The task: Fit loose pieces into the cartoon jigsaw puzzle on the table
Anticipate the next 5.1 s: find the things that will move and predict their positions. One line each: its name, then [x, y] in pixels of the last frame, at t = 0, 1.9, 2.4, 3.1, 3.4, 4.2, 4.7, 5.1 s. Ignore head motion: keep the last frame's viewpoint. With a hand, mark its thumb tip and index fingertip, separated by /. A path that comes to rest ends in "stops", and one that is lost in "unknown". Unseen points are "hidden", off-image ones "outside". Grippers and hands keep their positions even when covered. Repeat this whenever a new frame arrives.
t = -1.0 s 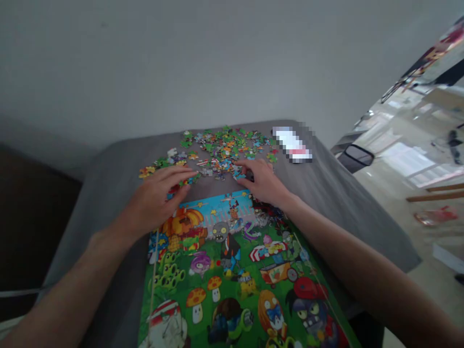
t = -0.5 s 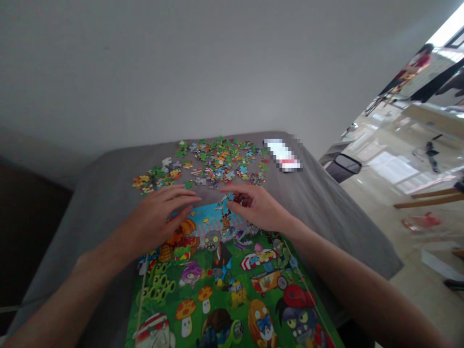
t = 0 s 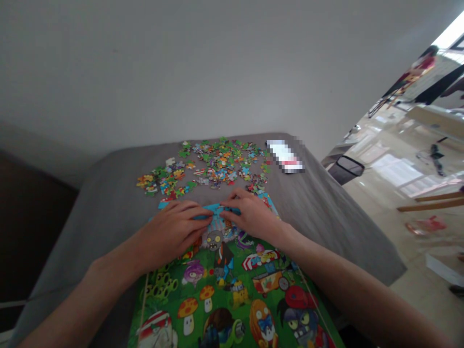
light blue jigsaw piece: [217, 210] [244, 194] [240, 202] stops
dark gray patterned jigsaw piece: hidden hidden hidden hidden hidden [259, 176] [259, 177] [253, 210]
left hand: [207, 228]/[214, 229] [214, 232]/[218, 219] stops
right hand: [222, 213]/[219, 212] [250, 194]/[237, 191] [246, 198]/[234, 189] [246, 207]/[243, 185] [244, 203]/[242, 182] [267, 168]/[260, 162] [260, 177]/[259, 174] [257, 210]/[249, 208]

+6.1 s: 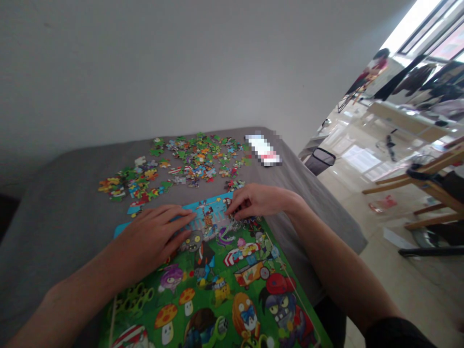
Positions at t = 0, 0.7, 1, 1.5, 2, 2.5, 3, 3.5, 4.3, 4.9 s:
dark gray patterned jigsaw piece: [231, 215] [244, 221] [245, 220] [246, 222] [238, 210] [237, 214] [235, 214] [238, 215] [235, 218] [236, 219]
right hand: [234, 221]/[225, 221] [246, 224]/[246, 225] [246, 222]/[247, 223] [248, 225]/[248, 226] [241, 208]/[237, 215] [241, 220]/[234, 216] [239, 220]/[226, 209] [241, 220]/[238, 218] [240, 222]/[232, 225] [250, 161]/[244, 159]

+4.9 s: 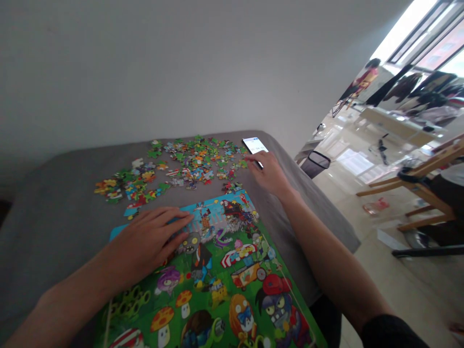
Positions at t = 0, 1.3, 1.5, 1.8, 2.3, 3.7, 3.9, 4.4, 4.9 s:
green and gray jigsaw piece: [243, 164] [266, 242] [260, 251] [267, 252] [266, 253] [265, 247] stops
dark green patterned jigsaw piece: hidden hidden hidden hidden hidden [233, 168] [234, 170] [253, 229] [256, 241]
right hand: [247, 164]/[241, 162] [269, 249]/[263, 248] [265, 257]/[254, 248] [273, 255]/[262, 251] [290, 264]/[266, 260] [239, 167]/[232, 161] [237, 171]/[231, 166] [256, 229]/[248, 225] [260, 246]/[252, 239]

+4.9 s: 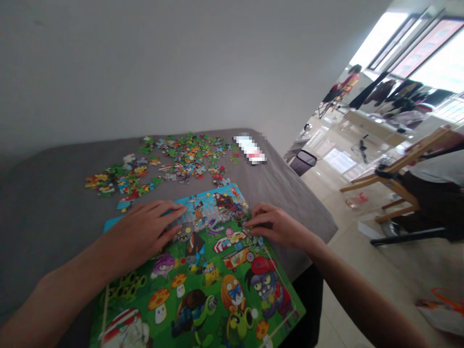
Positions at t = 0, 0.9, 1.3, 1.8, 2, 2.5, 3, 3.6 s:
dark green patterned jigsaw piece: [246, 228] [250, 229] [248, 225] [245, 216] [243, 221] stops
right hand: [250, 233]/[242, 228] [251, 238]/[251, 229] [249, 234]/[242, 219] [246, 223]/[236, 207] [246, 225]/[236, 218] [247, 229]/[239, 222] [246, 230]/[238, 222] [239, 203]/[231, 200]

